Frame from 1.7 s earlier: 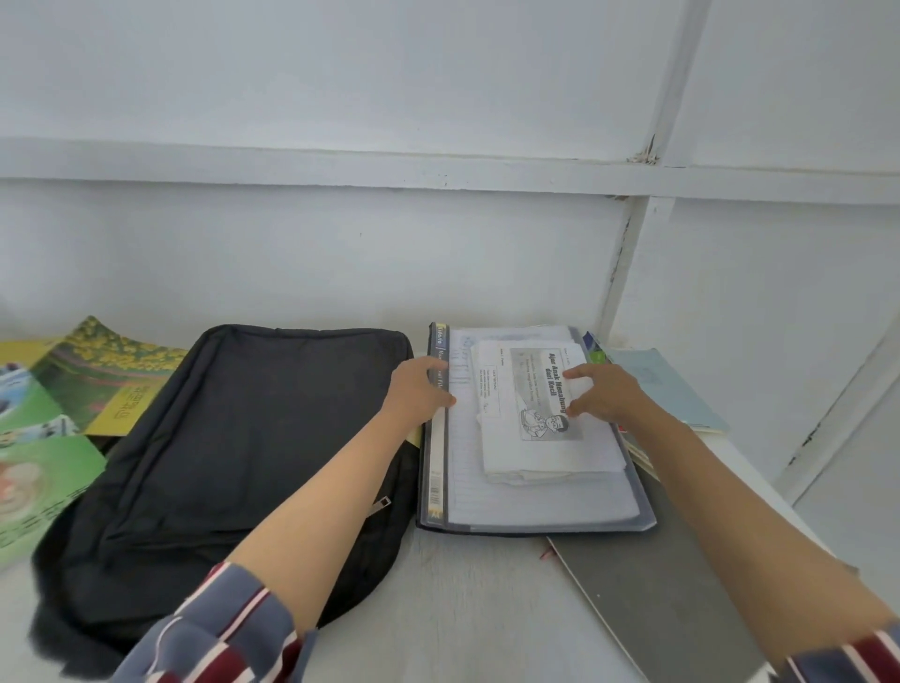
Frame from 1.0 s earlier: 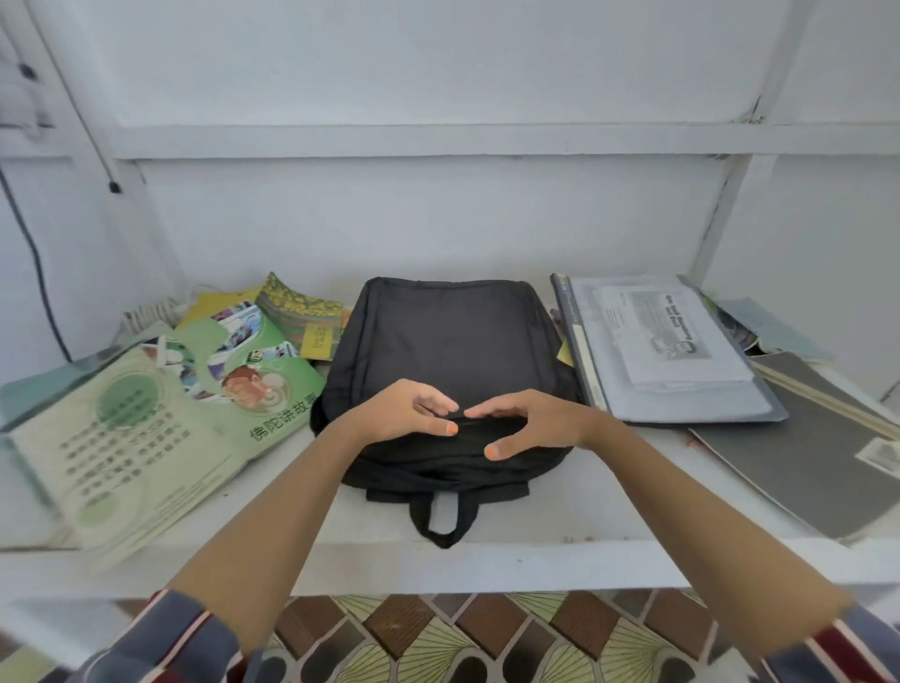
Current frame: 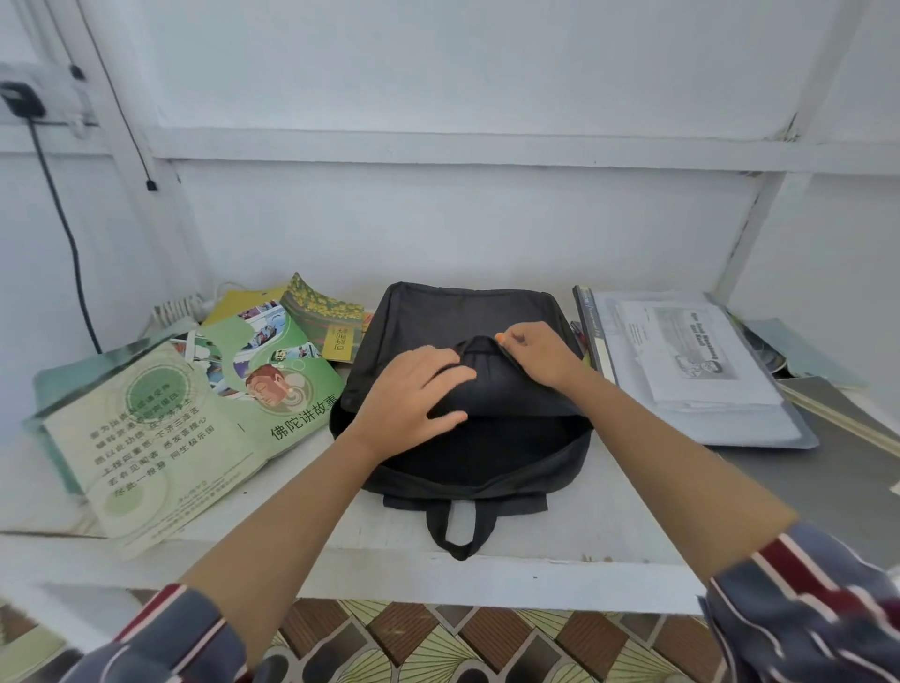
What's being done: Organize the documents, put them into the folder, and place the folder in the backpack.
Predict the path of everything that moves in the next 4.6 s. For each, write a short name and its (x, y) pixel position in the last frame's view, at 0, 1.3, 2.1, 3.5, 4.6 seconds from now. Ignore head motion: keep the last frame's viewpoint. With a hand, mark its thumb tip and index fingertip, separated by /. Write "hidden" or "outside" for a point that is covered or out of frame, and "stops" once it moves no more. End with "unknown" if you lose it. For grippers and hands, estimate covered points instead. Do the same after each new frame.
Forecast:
left hand: (466, 406)/(468, 363) (445, 379)/(471, 339) (445, 372)/(471, 343) stops
right hand: (495, 333)/(516, 360) (485, 342)/(480, 327) (517, 348)/(502, 327) (727, 365)/(734, 342) (716, 367)/(708, 335)

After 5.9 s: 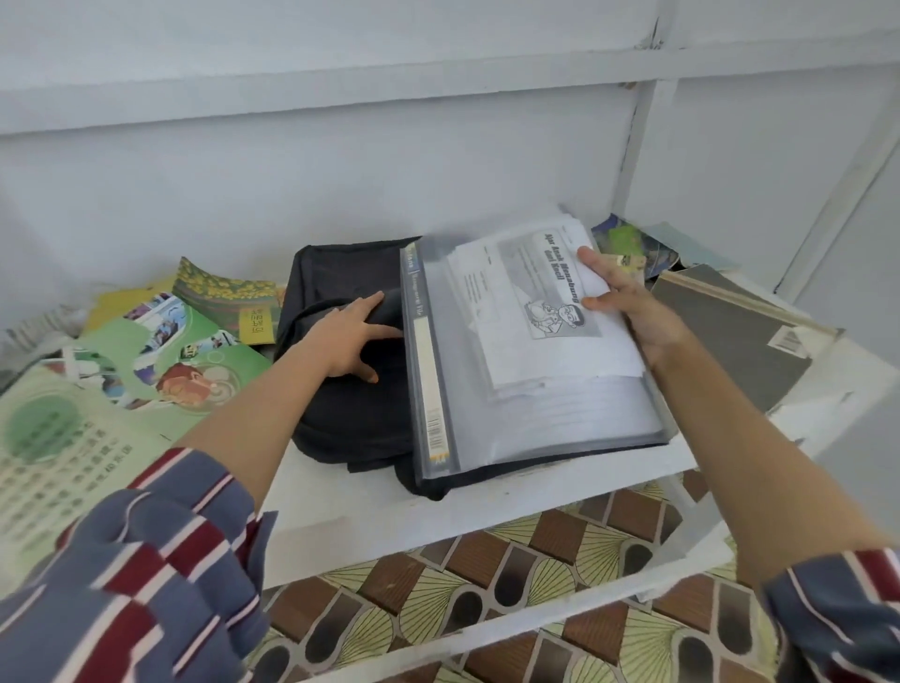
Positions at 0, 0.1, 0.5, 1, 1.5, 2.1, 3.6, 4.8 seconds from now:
black backpack: (373, 359) (355, 349) (355, 349) (378, 330) (394, 322) (383, 317) (397, 346) (397, 352)
clear document folder with papers: (532, 345) (512, 371) (504, 413) (497, 489) (451, 447) (427, 413) (409, 376) (399, 366)
left hand: (375, 374)/(400, 325) (370, 370)/(395, 325) (368, 338)/(381, 294) (353, 335)/(388, 314) (348, 321)/(385, 305) (349, 325)/(389, 306) (342, 320)/(389, 305) (369, 329)/(388, 308)
right hand: (581, 304)/(572, 252) (564, 333)/(555, 278) (551, 378)/(542, 320) (550, 424)/(521, 368) (486, 396)/(472, 359) (454, 372)/(467, 336) (419, 433)/(391, 402) (411, 390)/(397, 365)

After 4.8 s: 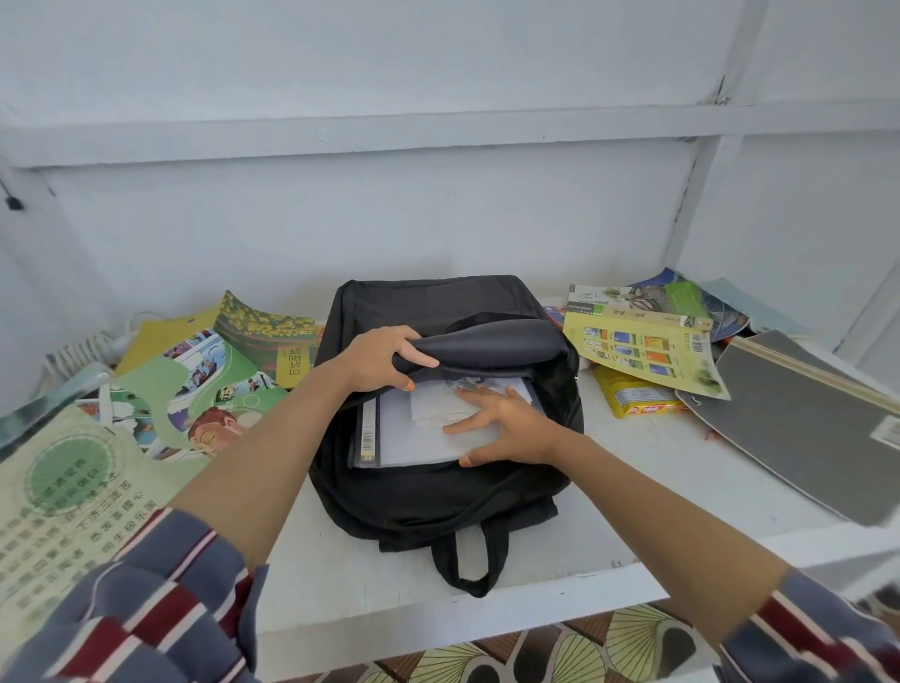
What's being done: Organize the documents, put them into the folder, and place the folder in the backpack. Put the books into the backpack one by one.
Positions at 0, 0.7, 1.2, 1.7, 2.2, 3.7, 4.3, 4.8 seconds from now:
black backpack: (443, 408) (444, 405) (445, 404) (421, 387) stops
clear document folder with papers: (436, 415) (434, 419) (460, 435) stops
thick yellow book: (643, 345) (643, 345) (643, 345) (643, 345) (634, 346) (628, 346) (638, 304) (651, 261)
left hand: (415, 382)/(436, 359) (414, 389)/(438, 372) (450, 393)/(425, 399) (533, 305)/(527, 320) (610, 303)/(602, 290) (571, 304)/(567, 274) (577, 259)/(575, 238) (575, 222)/(576, 209)
right hand: (457, 454)/(441, 423) (460, 459)/(442, 423) (508, 432)/(491, 402) (602, 366)/(578, 342) (728, 322)/(716, 300) (703, 316)/(703, 294) (712, 273)/(718, 256) (735, 226)/(731, 213)

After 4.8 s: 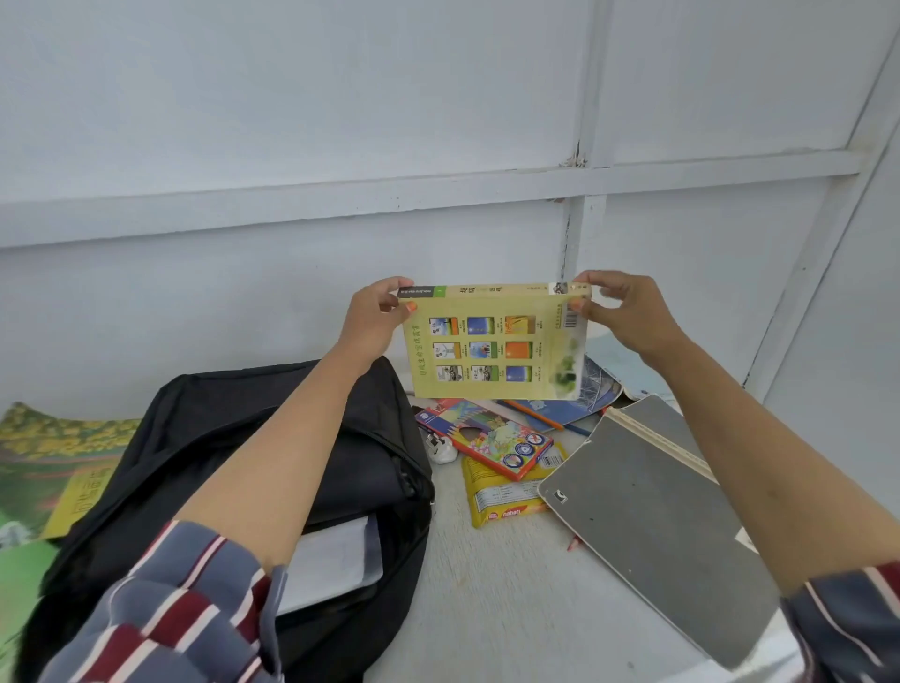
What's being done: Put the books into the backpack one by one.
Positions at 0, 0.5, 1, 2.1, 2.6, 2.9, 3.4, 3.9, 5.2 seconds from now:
black backpack: (246, 500) (246, 500) (246, 500) (246, 500) (265, 508) (276, 500) (288, 500) (298, 525) (299, 525)
thick yellow book: (495, 342) (470, 386) (449, 439) (395, 651) (437, 682) (445, 674) (424, 639) (333, 544) (285, 511)
left hand: (411, 304)/(414, 288) (380, 339)/(381, 317) (372, 374)/(381, 324) (222, 641)/(236, 543) (151, 509)/(169, 480) (231, 546)/(254, 506) (216, 526)/(284, 517) (261, 454)/(282, 416) (255, 447)/(272, 418)
right hand: (572, 303)/(567, 289) (575, 292)/(573, 288) (560, 376)/(546, 343) (500, 632)/(491, 551) (536, 679)/(548, 581) (539, 628)/(522, 578) (492, 581)/(490, 525) (421, 540)/(430, 482) (298, 556)/(283, 510)

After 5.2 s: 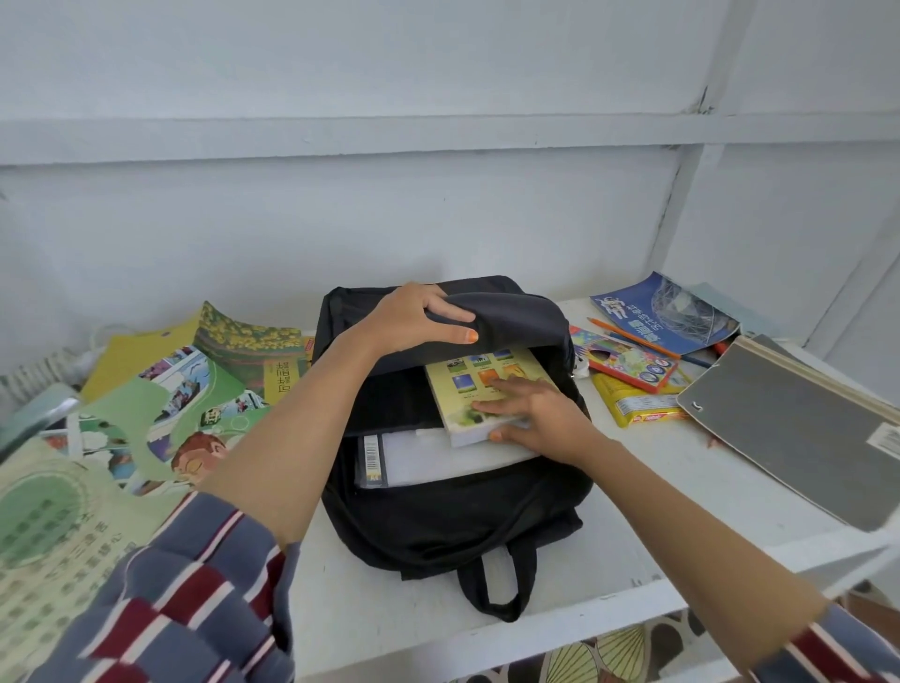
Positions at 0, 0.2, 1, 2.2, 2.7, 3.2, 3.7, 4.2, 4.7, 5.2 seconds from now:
black backpack: (450, 423) (450, 424) (450, 421) (403, 372) stops
gray notebook: (802, 430) (802, 430) (802, 430) (787, 427) (784, 426) (861, 381) outside (747, 376) (645, 461) (632, 482)
left hand: (478, 334)/(479, 315) (477, 334)/(478, 316) (479, 327)/(458, 361) (749, 350)/(735, 323) (736, 348)/(739, 323) (781, 303)/(780, 284) (811, 242)/(816, 213) (668, 354)/(687, 306) (507, 476)/(502, 395) (451, 407)/(472, 400)
right hand: (489, 432)/(470, 397) (487, 425)/(470, 392) (496, 412)/(485, 390) outside outside outside outside (883, 350)/(890, 332) (740, 462)/(720, 403) (727, 493)/(706, 427)

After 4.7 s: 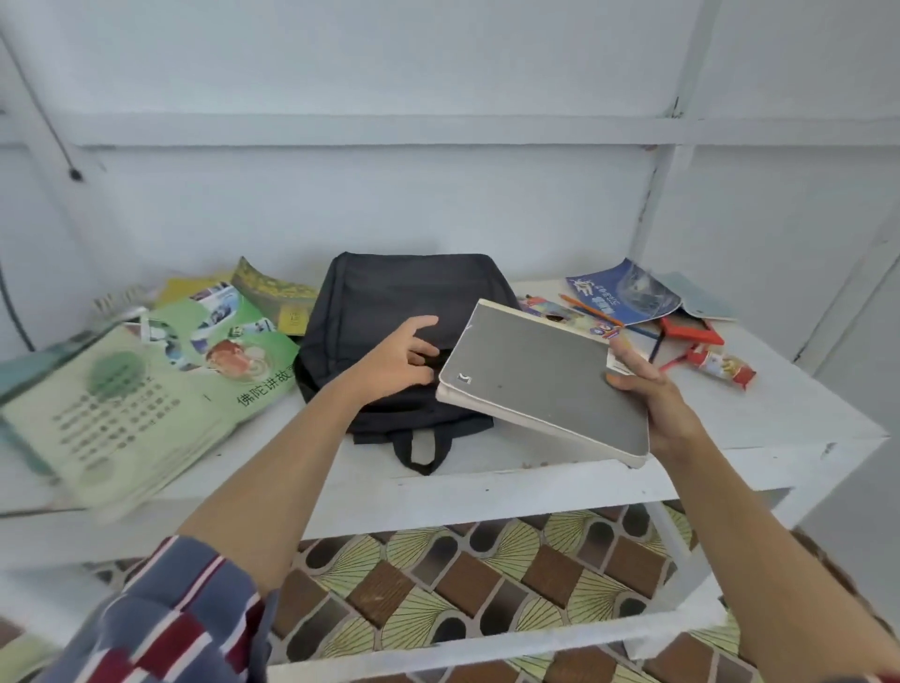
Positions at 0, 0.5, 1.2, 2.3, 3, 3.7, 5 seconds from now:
black backpack: (405, 342) (409, 345) (405, 354) (429, 373) (428, 375) stops
gray notebook: (546, 380) (532, 394) (529, 403) (454, 337) (454, 340) (445, 324) (431, 326)
left hand: (434, 376)/(439, 321) (401, 327)/(417, 324) (415, 342)/(439, 345) (412, 293)/(435, 283) (422, 305)/(435, 281) (428, 298)/(434, 275) (432, 286)/(418, 310)
right hand: (604, 375)/(603, 337) (591, 396)/(589, 353) (581, 401)/(581, 356) (483, 343)/(522, 337) (471, 394)/(451, 369) (449, 355)/(433, 339) (460, 339)/(444, 329)

